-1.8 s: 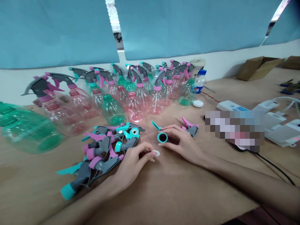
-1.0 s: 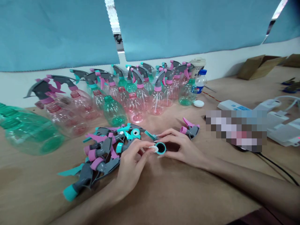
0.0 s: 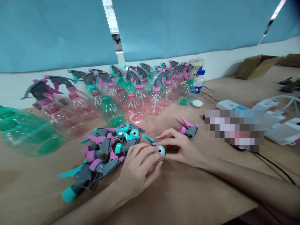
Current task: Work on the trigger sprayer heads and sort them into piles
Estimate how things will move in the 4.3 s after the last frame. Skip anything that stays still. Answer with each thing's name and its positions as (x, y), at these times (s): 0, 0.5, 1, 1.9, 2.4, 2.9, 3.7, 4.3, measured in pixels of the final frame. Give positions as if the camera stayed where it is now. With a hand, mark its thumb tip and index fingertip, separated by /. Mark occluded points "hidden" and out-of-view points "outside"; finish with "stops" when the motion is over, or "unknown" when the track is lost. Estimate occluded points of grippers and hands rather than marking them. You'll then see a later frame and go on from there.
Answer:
left hand: (158, 161)/(163, 158) (158, 161)/(163, 157) (160, 162)/(165, 155) (154, 162)/(159, 153) (158, 163)/(161, 154) (156, 158)/(158, 153) (156, 158)/(158, 154) (155, 156)/(153, 151)

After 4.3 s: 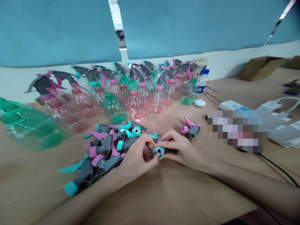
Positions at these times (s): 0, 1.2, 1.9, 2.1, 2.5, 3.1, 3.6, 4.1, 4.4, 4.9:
teal and grey trigger sprayer head: (158, 146) (163, 144) (160, 116) (138, 115) (135, 127) stops
white ring washer: (159, 151) (162, 149) (135, 128) (127, 121) hidden hidden hidden hidden hidden hidden
pink and grey trigger sprayer head: (193, 129) (193, 129) (193, 129) (193, 129) (193, 129) (192, 130) (182, 127) (169, 129) (166, 134) (167, 138)
white ring washer: hidden hidden hidden hidden hidden hidden hidden (168, 129) (166, 136) (165, 139)
left hand: (156, 153)/(155, 149) (158, 148)/(156, 141) (129, 186)/(134, 183) (122, 186)/(128, 183) (120, 184)/(126, 183) (172, 156)/(176, 157) (164, 150)/(166, 151) (157, 144)/(158, 137) (161, 146)/(161, 141) (162, 150)/(166, 139)
right hand: (161, 156)/(154, 148) (163, 154)/(156, 144) (149, 118)/(153, 120) (126, 134)/(129, 122) (152, 163)/(146, 145) (201, 137)/(199, 131) (177, 135)/(180, 132) (165, 136)/(165, 129) (162, 142)/(163, 135) (162, 145)/(160, 135)

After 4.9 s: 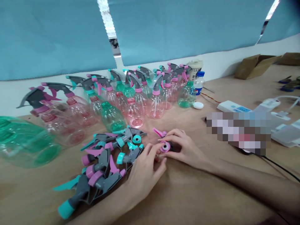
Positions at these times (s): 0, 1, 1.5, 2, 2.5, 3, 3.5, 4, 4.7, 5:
white ring washer: (165, 147) (165, 148) (164, 152) (163, 155) (165, 153) (165, 155) (165, 155) (165, 154) (163, 149) (166, 152)
left hand: (162, 158)/(166, 146) (163, 157)/(165, 151) (163, 160)/(163, 158) (161, 161)/(163, 158) (165, 156)/(165, 158) (161, 159)/(162, 159) (160, 161)/(162, 162) (163, 157)/(164, 155) (161, 151)/(161, 149) (161, 151)/(165, 150)
right hand: (163, 153)/(160, 143) (164, 153)/(160, 145) (164, 155)/(160, 149) (164, 153)/(159, 146) (166, 152)/(161, 145) (166, 149)/(162, 142) (166, 149)/(163, 141) (167, 148)/(164, 140) (167, 148)/(164, 141) (164, 157)/(160, 145)

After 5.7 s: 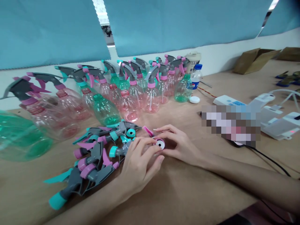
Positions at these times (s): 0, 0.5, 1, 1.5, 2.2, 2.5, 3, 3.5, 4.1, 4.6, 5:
pink and grey trigger sprayer head: (159, 141) (159, 141) (160, 140) (162, 140) (161, 139) (161, 140) (160, 142) (160, 142) (160, 143) (157, 141) (132, 131)
left hand: (159, 154)/(163, 150) (160, 154)/(162, 149) (160, 154)/(163, 150) (163, 157)/(165, 150) (156, 154)/(162, 146) (158, 153)/(161, 143) (157, 155)/(160, 143) (156, 155)/(161, 143) (157, 155)/(164, 145) (144, 181)/(153, 170) outside
right hand: (159, 150)/(154, 141) (159, 151)/(154, 141) (159, 151)/(155, 140) (160, 149)/(155, 140) (160, 149)/(157, 136) (160, 150)/(157, 138) (158, 154)/(155, 141) (158, 153)/(156, 141) (158, 154)/(155, 142) (153, 153)/(154, 143) (124, 122)/(128, 127)

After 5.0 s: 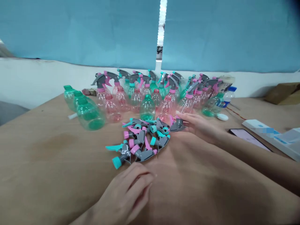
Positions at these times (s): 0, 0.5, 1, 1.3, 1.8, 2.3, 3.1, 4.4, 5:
pink and grey trigger sprayer head: (177, 124) (143, 136) (143, 139) hidden hidden hidden hidden hidden hidden
teal and grey trigger sprayer head: (123, 154) (123, 156) (121, 155) (123, 138) (196, 159) (221, 168) (193, 140) (192, 146) (192, 145)
white ring washer: hidden hidden hidden hidden hidden hidden (212, 140) (201, 143) (200, 141)
left hand: (144, 184)/(156, 181) (110, 166)/(111, 158) (114, 163)/(114, 158) (117, 146)/(118, 137) (182, 156)/(210, 164) (231, 172)/(252, 187) (194, 145)/(191, 136) (193, 153)/(197, 146) (190, 152)/(195, 144)
right hand: (177, 114)/(174, 121) (137, 147)/(135, 132) (149, 152)/(147, 141) (170, 158)/(164, 145) (226, 192)/(192, 142) (221, 180)/(204, 167) (197, 149)/(189, 136) (188, 151)/(187, 146) (191, 149)/(187, 141)

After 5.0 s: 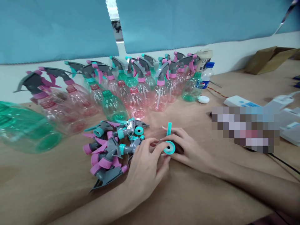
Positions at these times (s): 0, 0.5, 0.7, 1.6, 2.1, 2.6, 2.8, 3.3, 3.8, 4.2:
teal and grey trigger sprayer head: (169, 144) (167, 143) (167, 144) (160, 146) (164, 147) (169, 136) (168, 137) (168, 138) (169, 137) (170, 134)
white ring washer: (169, 148) (166, 146) (166, 147) (159, 150) (171, 171) (171, 171) (171, 171) (169, 168) (164, 157) (160, 151)
left hand: (164, 157)/(169, 147) (161, 156)/(168, 145) (161, 156)/(167, 147) (157, 158)/(160, 152) (157, 158)/(159, 157) (164, 160)/(164, 158) (178, 175)/(173, 166) (174, 166)/(170, 170) (163, 154)/(167, 157) (162, 151)/(163, 152)
right hand: (166, 153)/(161, 143) (167, 151)/(160, 141) (166, 152)/(160, 142) (162, 157)/(157, 148) (163, 157)/(157, 148) (169, 144)/(165, 139) (168, 145)/(165, 139) (169, 145)/(165, 139) (169, 145)/(166, 139) (171, 142)/(169, 137)

